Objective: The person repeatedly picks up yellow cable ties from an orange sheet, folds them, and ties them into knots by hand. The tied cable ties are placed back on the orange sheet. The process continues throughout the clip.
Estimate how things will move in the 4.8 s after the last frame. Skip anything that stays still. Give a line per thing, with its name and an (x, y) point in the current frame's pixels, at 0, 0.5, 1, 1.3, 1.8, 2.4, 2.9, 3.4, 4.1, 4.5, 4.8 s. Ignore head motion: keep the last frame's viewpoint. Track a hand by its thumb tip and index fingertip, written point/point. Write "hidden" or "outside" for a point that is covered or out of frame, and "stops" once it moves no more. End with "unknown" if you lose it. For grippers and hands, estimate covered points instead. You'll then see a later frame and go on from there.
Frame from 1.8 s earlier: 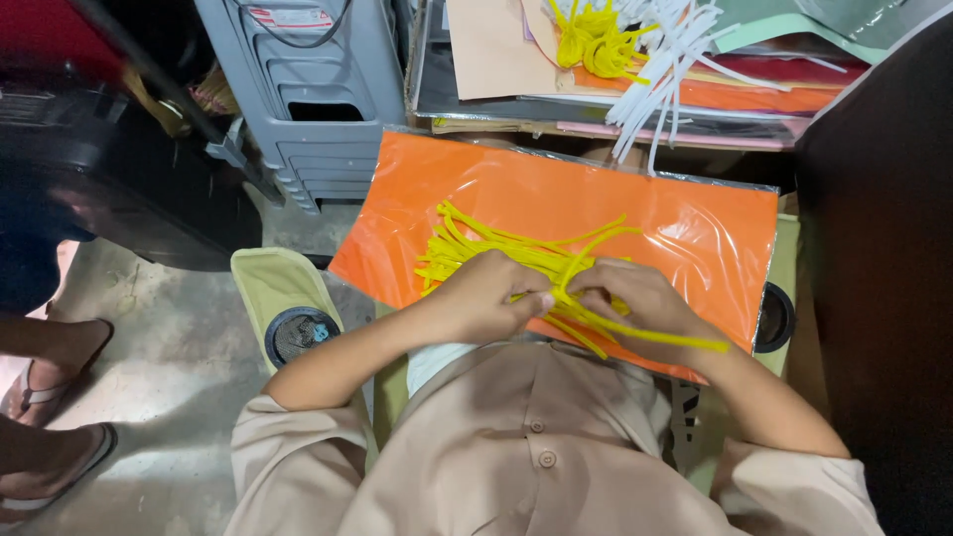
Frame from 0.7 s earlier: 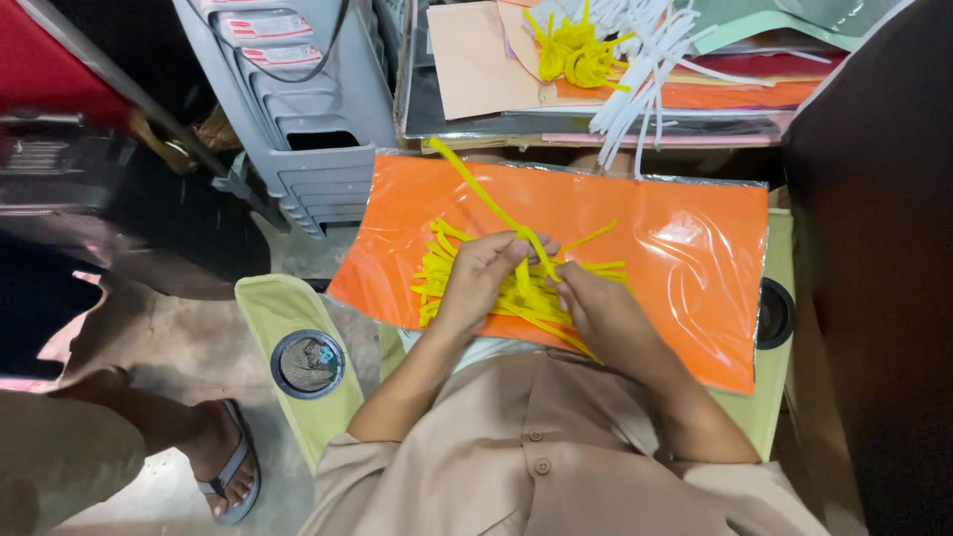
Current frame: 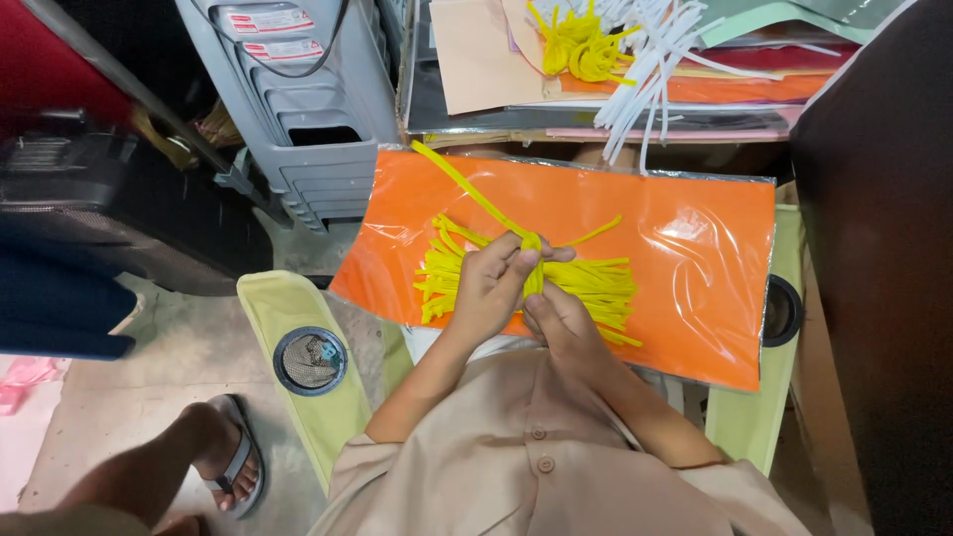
yellow pipe-cleaner petal: (532, 256) (523, 263) (529, 260) (528, 259) (529, 266) (518, 265) (541, 258) (542, 266) stops
left hand: (539, 252)/(557, 253) (525, 258)/(559, 259) (534, 274)/(523, 279) (530, 280)/(517, 290) (531, 287)/(521, 295) (515, 280)/(513, 291) (536, 282)/(524, 298) (543, 273)/(538, 272) (536, 279)/(545, 286) (533, 276)/(534, 274) (530, 275)/(532, 274)
right hand: (532, 291)/(529, 324) (531, 290)/(529, 329) (548, 271)/(542, 302) (553, 269)/(546, 290) (552, 279)/(546, 294) (545, 284)/(539, 289) (558, 277)/(557, 272) (556, 277)/(535, 266) (545, 291)/(555, 295) (543, 287)/(553, 302) (538, 285)/(540, 291)

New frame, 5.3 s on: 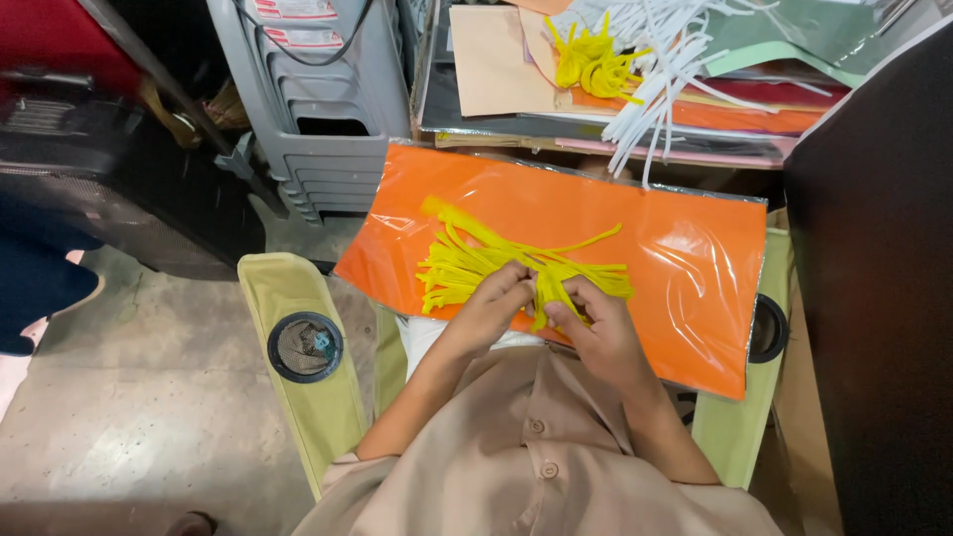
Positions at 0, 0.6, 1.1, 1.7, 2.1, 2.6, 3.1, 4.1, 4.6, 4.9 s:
yellow pipe-cleaner petal: (546, 286) (549, 294) (547, 290) (544, 297) (536, 306) (535, 294) (531, 294) (546, 284) (509, 307) (511, 309)
left hand: (531, 285)/(541, 291) (548, 302)/(547, 291) (537, 294)/(544, 294) (548, 290)/(549, 319) (547, 280)/(570, 296) (531, 267)/(565, 256) (517, 283)/(529, 249) (552, 289)/(568, 299) (531, 305)/(554, 238) (501, 300)/(489, 225)
right hand: (555, 304)/(556, 313) (549, 318)/(552, 316) (554, 314)/(558, 322) (558, 305)/(538, 329) (530, 320)/(524, 350) (539, 309)/(533, 351) (541, 312)/(541, 359) (547, 296)/(537, 309) (534, 321)/(549, 360) (534, 312)/(551, 349)

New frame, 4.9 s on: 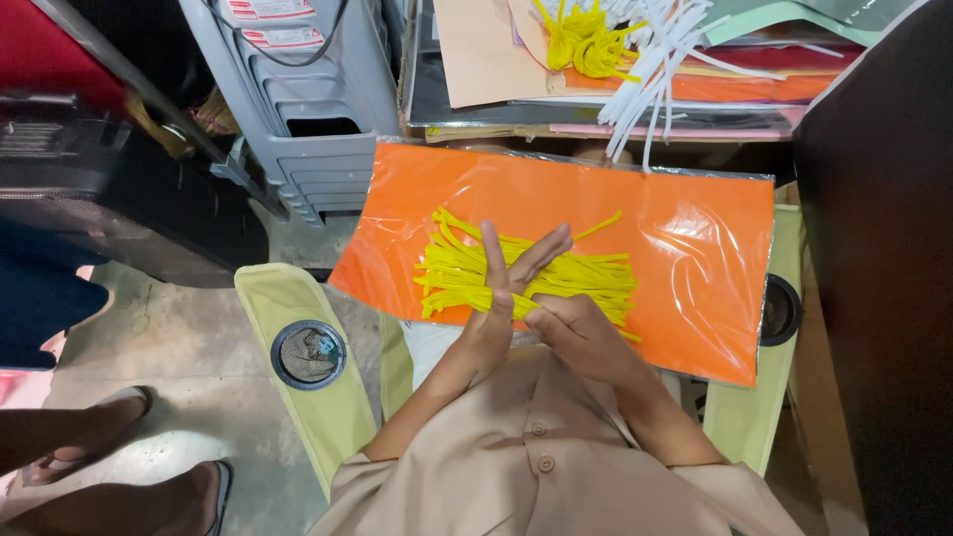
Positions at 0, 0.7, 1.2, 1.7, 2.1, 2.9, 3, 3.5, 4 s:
yellow pipe-cleaner petal: (506, 304) (507, 290) (505, 289) (517, 292) (524, 283) (537, 273) (538, 270) (542, 296) (548, 260)
left hand: (492, 296)/(478, 218) (511, 276)/(549, 222) (524, 290)/(531, 278) (526, 297)/(543, 294) (520, 276)/(527, 294) (525, 274)/(532, 288) (522, 263)/(521, 286) (527, 295)/(535, 308) (539, 259)/(547, 276)
right hand: (531, 305)/(551, 341) (522, 305)/(531, 282) (543, 293)/(556, 301) (562, 317)/(573, 269) (578, 288)/(579, 259) (569, 272)/(566, 262) (567, 262)/(563, 262) (543, 269)/(549, 285) (593, 262)/(566, 266)

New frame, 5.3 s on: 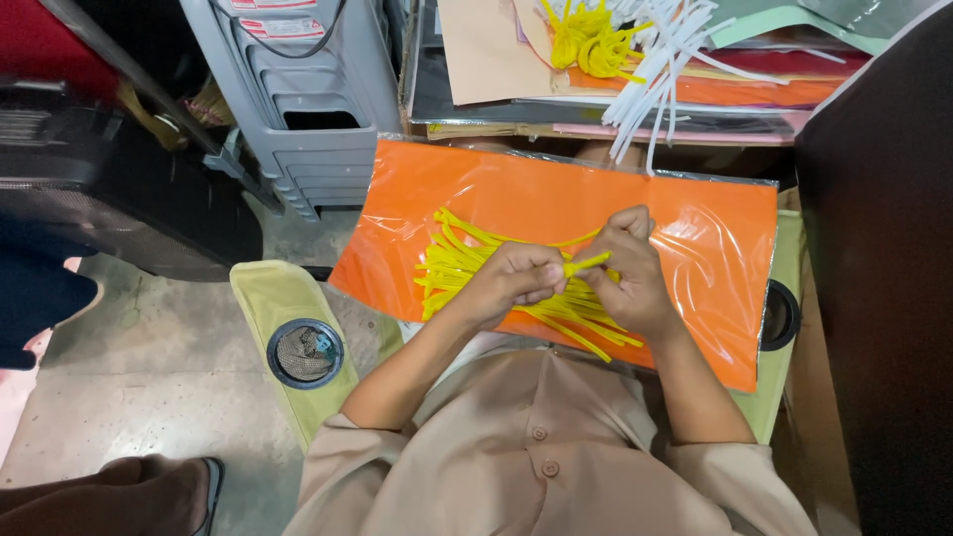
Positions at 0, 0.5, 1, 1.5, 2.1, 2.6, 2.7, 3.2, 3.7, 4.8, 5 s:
yellow pipe-cleaner petal: (569, 270) (581, 288) (577, 296) (585, 351) (603, 457) (602, 475) (611, 441) (552, 297) (555, 273) (566, 289) (561, 285)
left hand: (559, 270)/(564, 292) (574, 290)/(594, 294) (575, 305)/(587, 313) (586, 341)/(590, 371) (601, 443)/(599, 468) (602, 430)/(605, 447) (598, 426)/(601, 441) (552, 310)/(570, 261) (542, 273)/(543, 287) (552, 299)/(551, 305) (548, 290)/(547, 294)
right hand: (570, 262)/(570, 274) (586, 284)/(585, 284) (594, 281)/(585, 282) (611, 341)/(592, 339) (631, 439)/(625, 465) (639, 474)/(631, 487) (645, 437)/(627, 439) (566, 307)/(566, 290) (562, 286)/(560, 298) (568, 299)/(580, 319) (556, 306)/(567, 319)

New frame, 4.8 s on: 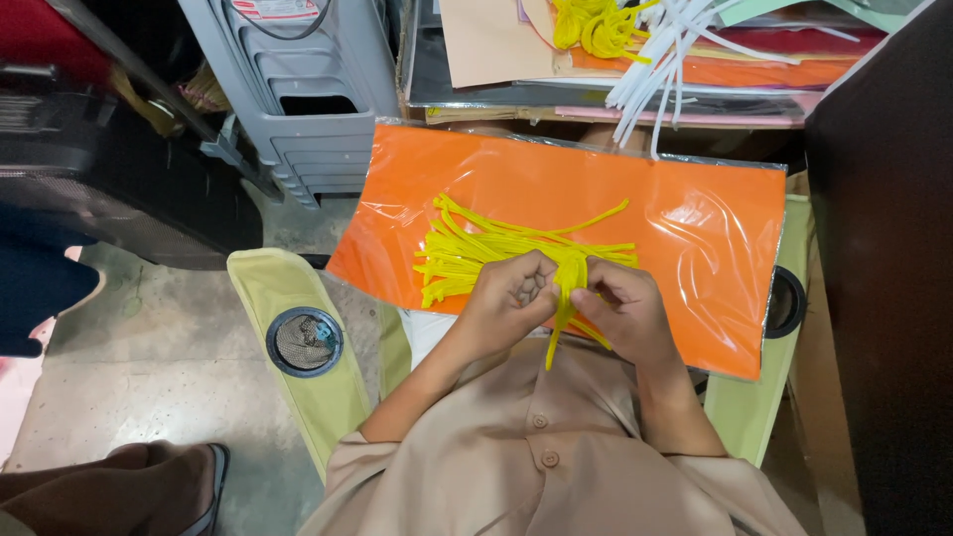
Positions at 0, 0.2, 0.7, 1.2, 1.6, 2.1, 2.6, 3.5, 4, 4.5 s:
yellow pipe-cleaner petal: (567, 277) (562, 273) (539, 280) (544, 275) (531, 287) (534, 315) (540, 301) (552, 325) (559, 312) (563, 320)
left hand: (552, 287)/(552, 293) (549, 277)/(547, 282) (550, 270)/(553, 268) (563, 275)/(576, 246) (528, 285)/(529, 314) (535, 318)/(530, 347) (530, 312)/(532, 339) (548, 330)/(531, 359) (537, 322)/(531, 349) (545, 325)/(543, 353)
right hand: (569, 287)/(582, 307) (557, 293)/(568, 307) (541, 308)/(550, 320) (542, 304)/(536, 325) (561, 283)/(562, 264) (542, 317)/(554, 304) (555, 312)/(548, 274) (565, 298)/(565, 323) (586, 274)/(582, 297) (577, 278)/(573, 304)

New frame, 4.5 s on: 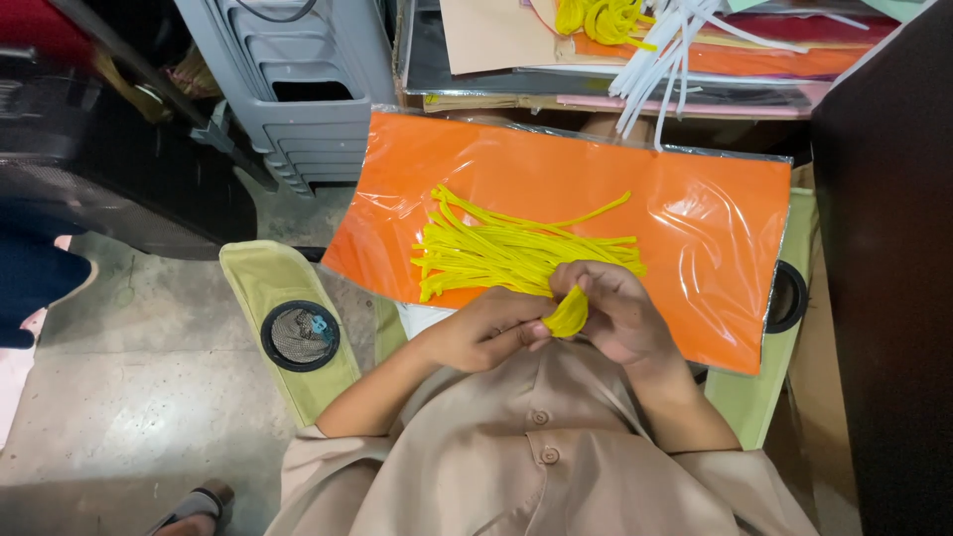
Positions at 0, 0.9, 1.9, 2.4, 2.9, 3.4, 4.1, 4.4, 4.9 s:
yellow pipe-cleaner petal: (566, 314) (565, 295) (556, 289) (561, 280) (557, 285) (558, 277) (574, 288) (575, 300) (568, 295)
left hand: (547, 320)/(544, 348) (560, 311)/(571, 337) (559, 298)/(568, 320) (558, 294)/(569, 321) (556, 293)/(565, 324) (560, 286)/(568, 320) (576, 305)/(573, 335) (573, 319)/(561, 344) (563, 327)/(565, 326)
right hand: (580, 272)/(575, 298) (558, 278)/(544, 247) (535, 284)/(524, 255) (545, 258)/(540, 238) (559, 272)/(538, 248) (573, 269)/(559, 255) (573, 269)/(570, 258) (571, 279)/(564, 272) (570, 276)/(568, 249)

